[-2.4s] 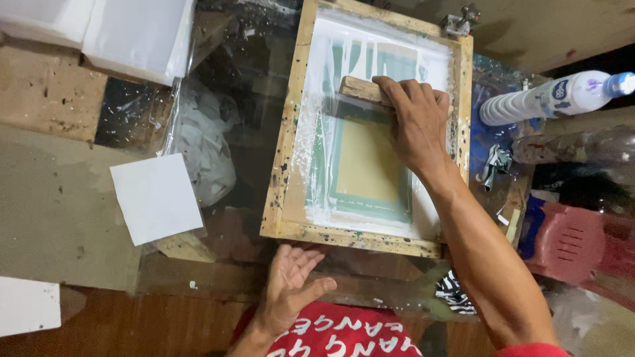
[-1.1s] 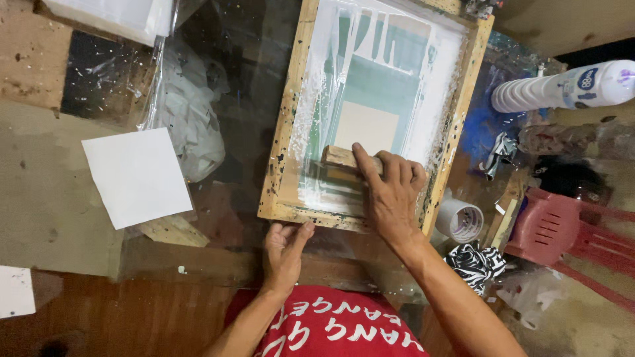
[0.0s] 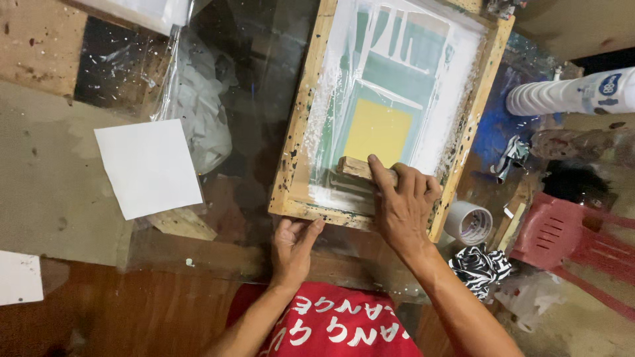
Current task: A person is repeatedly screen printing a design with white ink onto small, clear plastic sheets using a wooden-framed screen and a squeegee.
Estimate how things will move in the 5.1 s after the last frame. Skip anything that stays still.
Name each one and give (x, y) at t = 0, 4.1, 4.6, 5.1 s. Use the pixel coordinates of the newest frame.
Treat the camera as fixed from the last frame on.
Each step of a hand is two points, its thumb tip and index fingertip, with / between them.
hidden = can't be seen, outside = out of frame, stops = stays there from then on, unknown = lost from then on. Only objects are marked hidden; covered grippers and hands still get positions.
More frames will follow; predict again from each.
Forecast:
small clear plastic sheet: hidden (297, 108) outside (5, 139)
left hand: (322, 226)/(315, 226) (210, 108)/(205, 90) outside (263, 213)/(235, 175)

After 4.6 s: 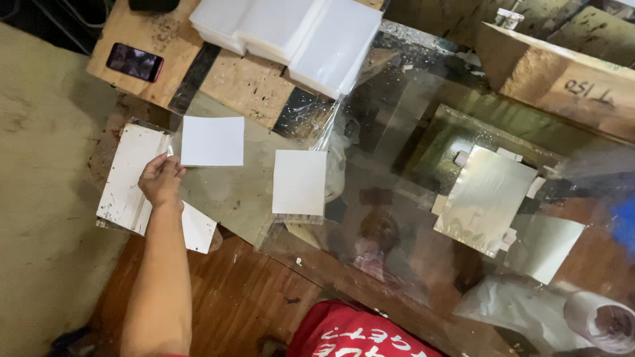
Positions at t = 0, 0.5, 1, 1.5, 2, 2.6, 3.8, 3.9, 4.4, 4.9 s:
wooden-framed printing screen: hidden hidden outside (589, 151) (503, 167) (497, 163) (490, 172) stops
wooden squeegee: hidden hidden outside outside (554, 168) (520, 150) (475, 223) (480, 209) (513, 137) (473, 234)
small clear plastic sheet: (210, 141) (256, 137) (256, 137) (256, 137) (256, 137) (256, 137) (256, 137) (256, 137) (256, 137) hidden
left hand: (175, 165)/(169, 160) (362, 225)/(351, 190) (444, 232)/(451, 189) (448, 264)/(428, 229) (418, 308)/(401, 270) (417, 305)/(402, 265) (406, 264)/(398, 260) (406, 261)/(400, 258) stops

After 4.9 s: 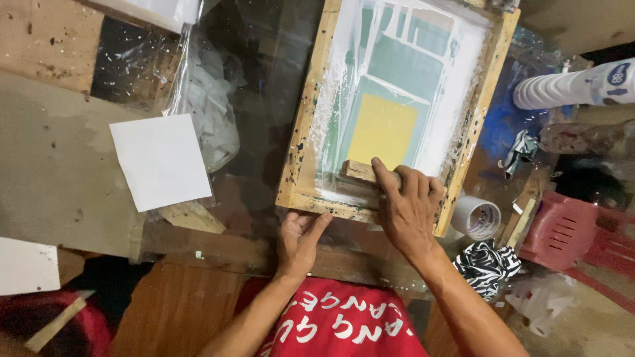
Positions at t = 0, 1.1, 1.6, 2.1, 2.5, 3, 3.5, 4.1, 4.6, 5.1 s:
wooden-framed printing screen: (395, 107) (425, 112) (459, 59) outside (536, 3) (541, 27) (575, 52) (592, 51) (605, 79) (413, 102)
wooden squeegee: (389, 178) (461, 142) hidden hidden hidden hidden outside outside outside (464, 116)
small clear plastic sheet: (473, 166) (473, 166) (473, 166) (425, 135) (410, 136) (387, 132) (127, 162) stops
left hand: (332, 219)/(324, 213) (343, 248)/(311, 238) (381, 89)/(389, 68) (379, 88)/(383, 82) (385, 84)/(386, 83) (347, 94)/(350, 90) (63, 115)/(44, 91) (375, 184)/(359, 128) (376, 196)/(335, 193) (338, 272)/(305, 219)
right hand: (383, 196)/(379, 166) (463, 163)/(474, 123) unknown

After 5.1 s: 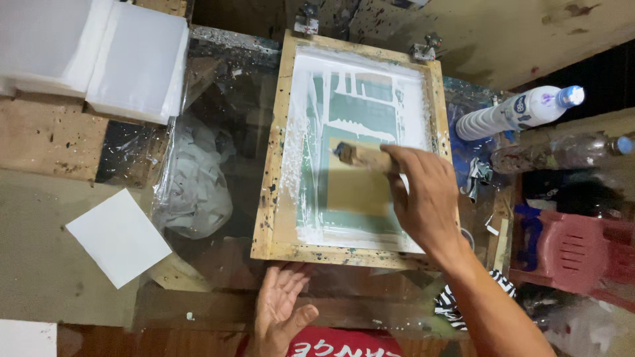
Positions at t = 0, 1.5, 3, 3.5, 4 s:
wooden-framed printing screen: (357, 154) (347, 159) (343, 156) (402, 79) (360, 78)
wooden squeegee: (382, 161) (354, 225) (393, 184) hidden hidden
small clear plastic sheet: (357, 190) (357, 190) (357, 190) (357, 190) (357, 172)
left hand: (311, 314)/(282, 268) (306, 276)/(291, 276) (314, 292)/(297, 268) (321, 147)/(321, 130) (332, 142)/(332, 140)
right hand: (397, 179)/(387, 155) (365, 243)/(352, 210) (401, 200)/(409, 168) (562, 91)/(556, 81) (583, 101)/(575, 115)

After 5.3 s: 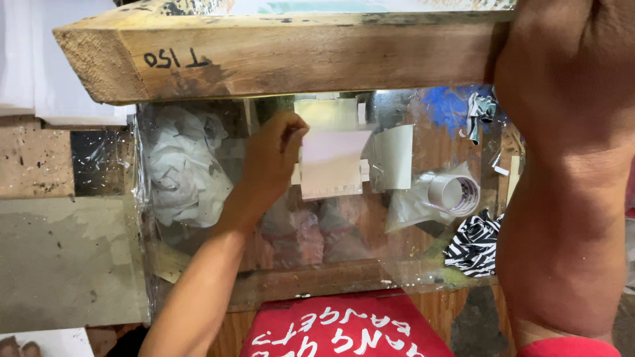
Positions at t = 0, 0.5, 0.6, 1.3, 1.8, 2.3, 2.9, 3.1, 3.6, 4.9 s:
wooden-framed printing screen: (308, 45) (321, 47) (323, 48) (338, 51) (329, 59) (323, 112) (331, 121) (336, 122) (328, 116) (331, 121)
wooden squeegee: hidden hidden hidden hidden hidden (394, 181) (331, 4) (323, 14) (331, 147) (330, 155)
small clear plastic sheet: (333, 161) (175, 215) (152, 218) (142, 216) hidden hidden hidden hidden hidden hidden
left hand: (300, 136)/(302, 133) (105, 188)/(105, 182) (82, 199)/(84, 193) (309, 212)/(293, 168) (314, 202)/(301, 167) (326, 293)/(282, 264) (318, 274)/(296, 247) (322, 275)/(298, 254) (315, 275)/(289, 267) (306, 241)/(300, 235)

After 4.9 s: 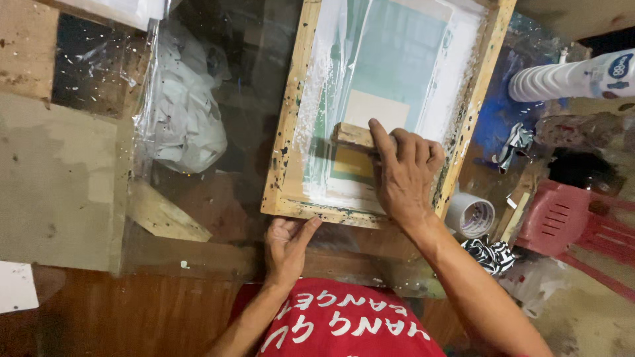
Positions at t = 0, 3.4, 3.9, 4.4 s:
wooden-framed printing screen: (385, 104) (523, 25) hidden hidden
small clear plastic sheet: hidden (385, 139) (396, 151) (173, 169)
left hand: (321, 224)/(311, 215) (385, 110)/(386, 108) (373, 114)/(386, 112) (79, 133)/(88, 116)
right hand: (377, 161)/(376, 128) outside unknown

